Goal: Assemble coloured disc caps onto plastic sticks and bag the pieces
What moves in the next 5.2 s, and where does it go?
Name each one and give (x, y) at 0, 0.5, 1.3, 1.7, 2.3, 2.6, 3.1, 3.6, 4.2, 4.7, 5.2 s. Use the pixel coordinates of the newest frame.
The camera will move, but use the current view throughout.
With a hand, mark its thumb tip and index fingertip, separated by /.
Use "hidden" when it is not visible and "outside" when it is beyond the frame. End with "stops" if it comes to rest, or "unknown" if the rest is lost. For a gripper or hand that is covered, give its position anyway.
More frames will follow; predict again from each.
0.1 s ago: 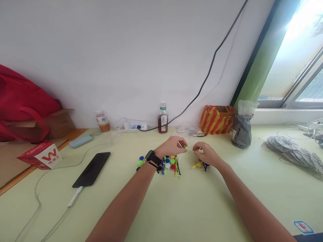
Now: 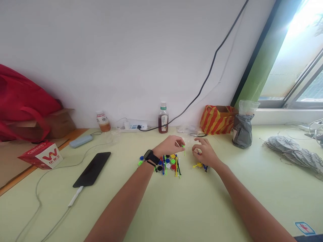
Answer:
green plastic stick: (184, 150) (177, 145) (176, 145) (183, 147) (185, 153) (186, 152) (187, 151) (192, 160) stops
green disc cap: (184, 147) (176, 142) (177, 142) (183, 146) (185, 148) (185, 149) (186, 150) (184, 158) stops
red plastic stick: (196, 154) (196, 154) (196, 154) hidden hidden hidden hidden hidden (197, 144) (188, 146) (189, 148)
red disc cap: (197, 155) (197, 155) (197, 155) hidden hidden hidden hidden hidden (196, 144) (188, 146) (188, 148)
left hand: (186, 150)/(185, 148) (178, 144)/(177, 142) (178, 145)/(177, 143) (185, 150)/(185, 148) (184, 158)/(183, 156) (184, 158)/(184, 155) (185, 159)/(183, 157) (184, 162)/(185, 158) (193, 155)/(195, 145) (191, 147)/(192, 145) (191, 151)/(189, 148)
right hand: (196, 153)/(193, 153) (197, 143)/(193, 140) (196, 136)/(196, 134) (184, 147)/(182, 147) (187, 157)/(185, 155) (187, 156)/(187, 155) (190, 155)/(187, 154) (199, 156)/(202, 156) (197, 145)/(197, 142) (190, 144)/(187, 144) (189, 148)/(188, 147)

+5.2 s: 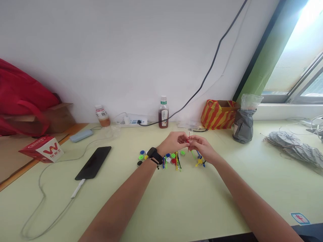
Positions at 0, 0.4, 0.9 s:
red plastic stick: (189, 143) (192, 143) (190, 154)
red disc cap: (188, 143) (188, 150) (188, 151)
left hand: (191, 146)/(189, 143) (190, 155)/(188, 154) (172, 145)/(171, 145)
right hand: (189, 143)/(188, 141) (193, 146)/(189, 144) (199, 151)/(203, 153)

